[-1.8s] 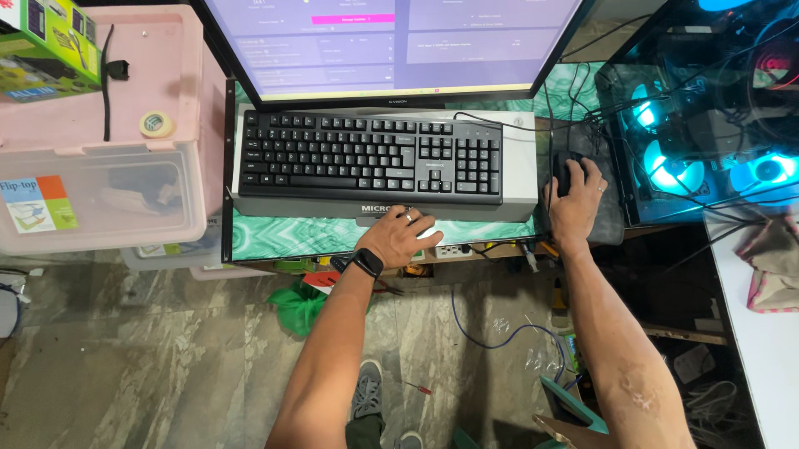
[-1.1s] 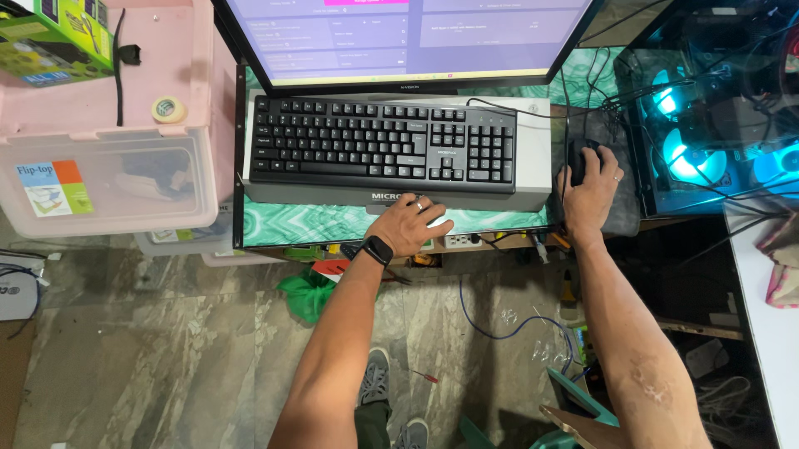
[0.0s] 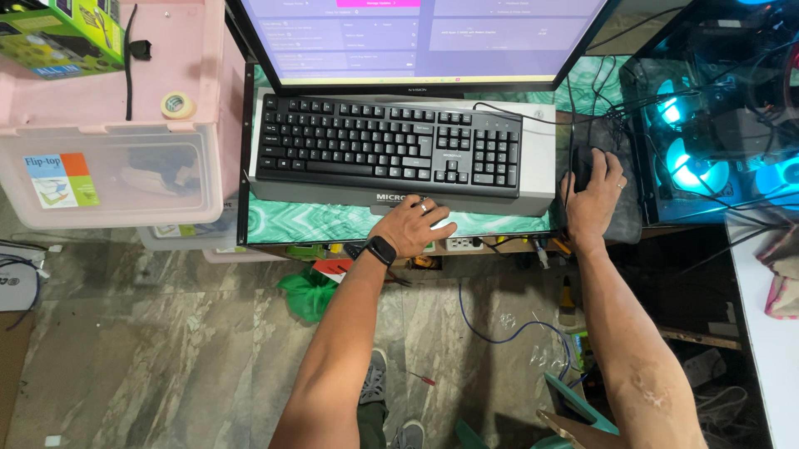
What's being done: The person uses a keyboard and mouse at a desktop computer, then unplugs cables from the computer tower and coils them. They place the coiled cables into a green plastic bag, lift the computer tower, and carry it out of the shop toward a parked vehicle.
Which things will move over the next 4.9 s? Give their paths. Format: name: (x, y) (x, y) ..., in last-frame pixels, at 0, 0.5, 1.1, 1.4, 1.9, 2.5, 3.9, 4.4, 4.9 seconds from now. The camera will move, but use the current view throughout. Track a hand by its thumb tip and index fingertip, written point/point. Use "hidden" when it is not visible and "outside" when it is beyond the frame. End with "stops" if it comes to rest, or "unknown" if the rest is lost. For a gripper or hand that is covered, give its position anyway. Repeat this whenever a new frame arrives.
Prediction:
right hand: (570, 175)/(594, 150) (571, 174)/(586, 156) (565, 177)/(585, 157) (566, 178)/(584, 158) (567, 176)/(583, 158) (565, 176)/(583, 156) (566, 177)/(584, 158) (563, 180)/(578, 163) (563, 180)/(577, 162)

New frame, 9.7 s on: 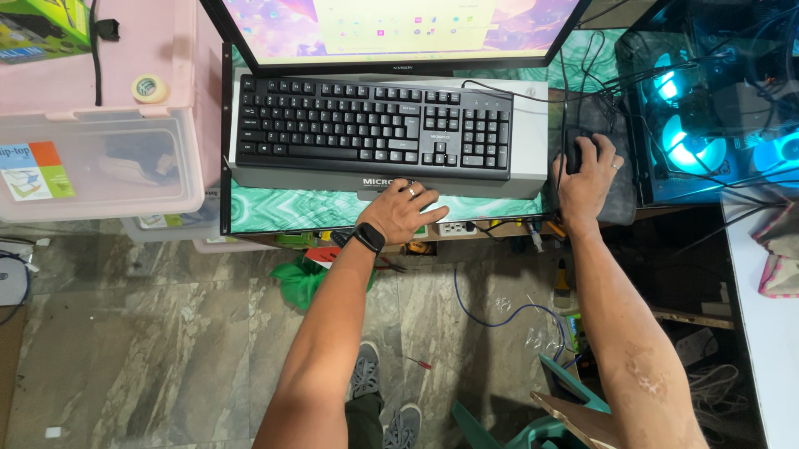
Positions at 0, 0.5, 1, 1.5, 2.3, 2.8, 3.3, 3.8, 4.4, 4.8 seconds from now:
left hand: (417, 218)/(445, 209) (418, 220)/(445, 211) (413, 230)/(441, 218) (410, 229)/(439, 220) (484, 226)/(482, 219) (793, 148)/outside (767, 153)/outside (764, 156)/(790, 128) outside outside
right hand: (562, 158)/(577, 140) (565, 154)/(583, 138) (567, 158)/(586, 145) (559, 215)/(576, 202) (601, 267)/(613, 253) outside outside outside outside outside

